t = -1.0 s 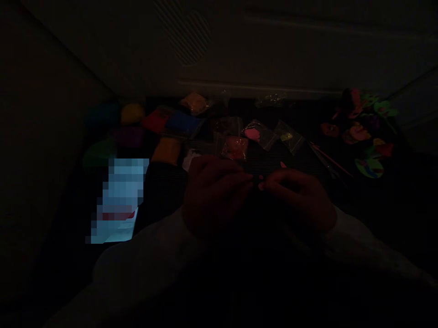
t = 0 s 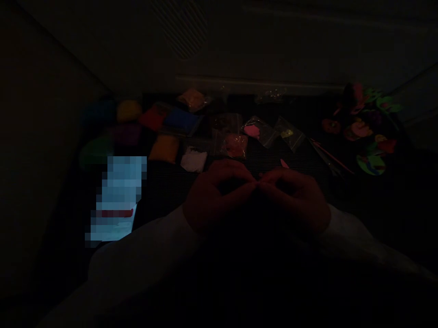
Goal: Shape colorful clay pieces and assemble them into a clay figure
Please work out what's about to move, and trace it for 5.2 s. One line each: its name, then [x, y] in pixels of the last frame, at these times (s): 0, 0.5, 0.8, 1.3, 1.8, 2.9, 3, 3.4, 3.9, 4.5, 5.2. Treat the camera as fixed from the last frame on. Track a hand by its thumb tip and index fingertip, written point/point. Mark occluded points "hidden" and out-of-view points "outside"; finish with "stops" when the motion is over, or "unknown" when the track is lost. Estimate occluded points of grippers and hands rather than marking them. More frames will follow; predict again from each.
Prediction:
small pink clay ball: [257, 183] [255, 185] [255, 184] [256, 183] [258, 181] [248, 174] [248, 174] [248, 174] [247, 174] hidden hidden
left hand: [254, 188]/[253, 183] [252, 188]/[253, 186] [251, 188]/[254, 185] [251, 185]/[251, 181] [254, 185]/[252, 183] [248, 186]/[250, 182] [248, 187]/[251, 184] [250, 187]/[252, 186] [242, 177]/[241, 173] [237, 171]/[237, 168] [238, 171]/[239, 169]
right hand: [260, 187]/[260, 187] [259, 190]/[258, 190] [259, 188]/[258, 189] [259, 185]/[260, 186] [258, 184]/[258, 186] [265, 175]/[261, 173] [265, 175]/[261, 173] [265, 175]/[261, 173] [256, 176]/[251, 172] [253, 186]/[248, 174] [253, 186]/[248, 175]

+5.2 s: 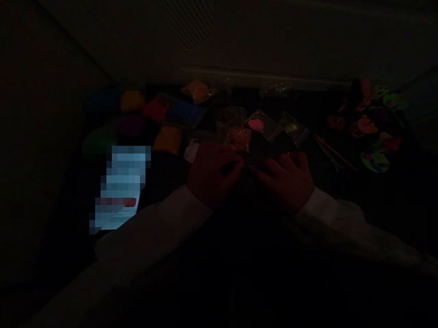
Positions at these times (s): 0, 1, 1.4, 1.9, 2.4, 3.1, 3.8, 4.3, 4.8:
small pink clay ball: [252, 180] [252, 180] [252, 180] [259, 174] stops
left hand: [242, 164]/[242, 162] [242, 164]/[244, 160] [245, 168]/[247, 162] [253, 177]/[257, 176] [259, 178]/[258, 180] [257, 177]/[256, 175] stops
right hand: [256, 180]/[251, 169] [265, 174]/[260, 165] [274, 172]/[270, 171] [269, 180]/[264, 172] [268, 184]/[263, 177] [265, 182]/[265, 178] stops

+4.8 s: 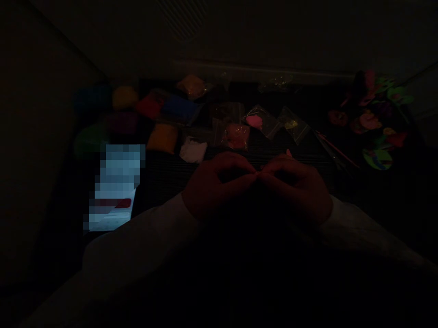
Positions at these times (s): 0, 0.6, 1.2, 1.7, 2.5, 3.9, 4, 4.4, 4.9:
small pink clay ball: [258, 174] [258, 175] [258, 174] [257, 174] [249, 179] hidden hidden [250, 180] [250, 179]
left hand: [256, 179]/[254, 175] [256, 178]/[254, 176] [255, 178]/[253, 175] [256, 181]/[253, 178] [246, 178]/[246, 177] [252, 186]/[257, 180] [252, 185]/[257, 180] [245, 181]/[250, 180] [244, 183]/[251, 180]
right hand: [262, 179]/[263, 181] [261, 182]/[261, 182] [261, 181]/[260, 181] [261, 178]/[262, 178] [259, 177]/[260, 178] [261, 175]/[263, 174] [267, 171]/[268, 171] [269, 183]/[258, 178] [265, 184]/[254, 178]

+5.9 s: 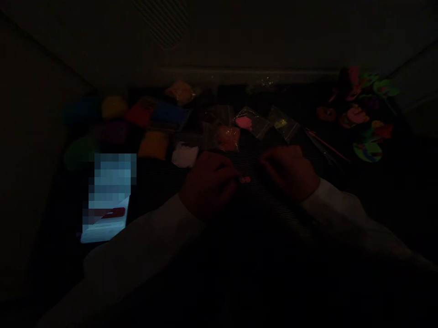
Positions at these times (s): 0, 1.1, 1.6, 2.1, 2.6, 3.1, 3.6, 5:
tiny pink clay bit: [260, 162] [275, 158] [270, 161] [256, 167] [264, 164] [262, 166] [263, 167] [257, 168]
right hand: [264, 165]/[260, 162] [277, 157]/[280, 156] [271, 162]/[275, 159] [259, 167]/[259, 162] [275, 171]/[269, 158] [270, 179]/[262, 164] [269, 179]/[260, 165] [269, 180]/[259, 167]

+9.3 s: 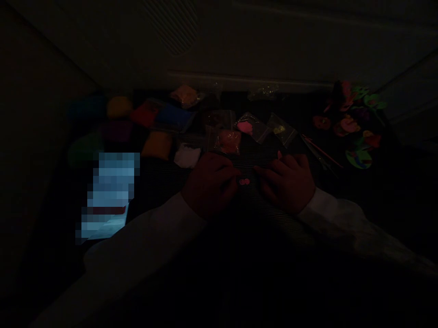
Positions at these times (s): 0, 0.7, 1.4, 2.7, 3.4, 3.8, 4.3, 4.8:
tiny pink clay bit: [255, 169] [256, 168] [267, 169] [248, 175] [254, 182] stops
left hand: [237, 178]/[242, 174] [236, 178]/[241, 174] [236, 178]/[241, 174] [241, 179]/[241, 173] [236, 200]/[250, 194] [242, 181]/[242, 173] [245, 183]/[245, 179] [246, 186]/[246, 181]
right hand: [262, 182]/[255, 169] [264, 182]/[256, 168] [272, 173]/[268, 170] [259, 189]/[245, 175] [255, 181]/[254, 186] [257, 180]/[255, 182] [254, 183]/[252, 183] [253, 183]/[252, 185]

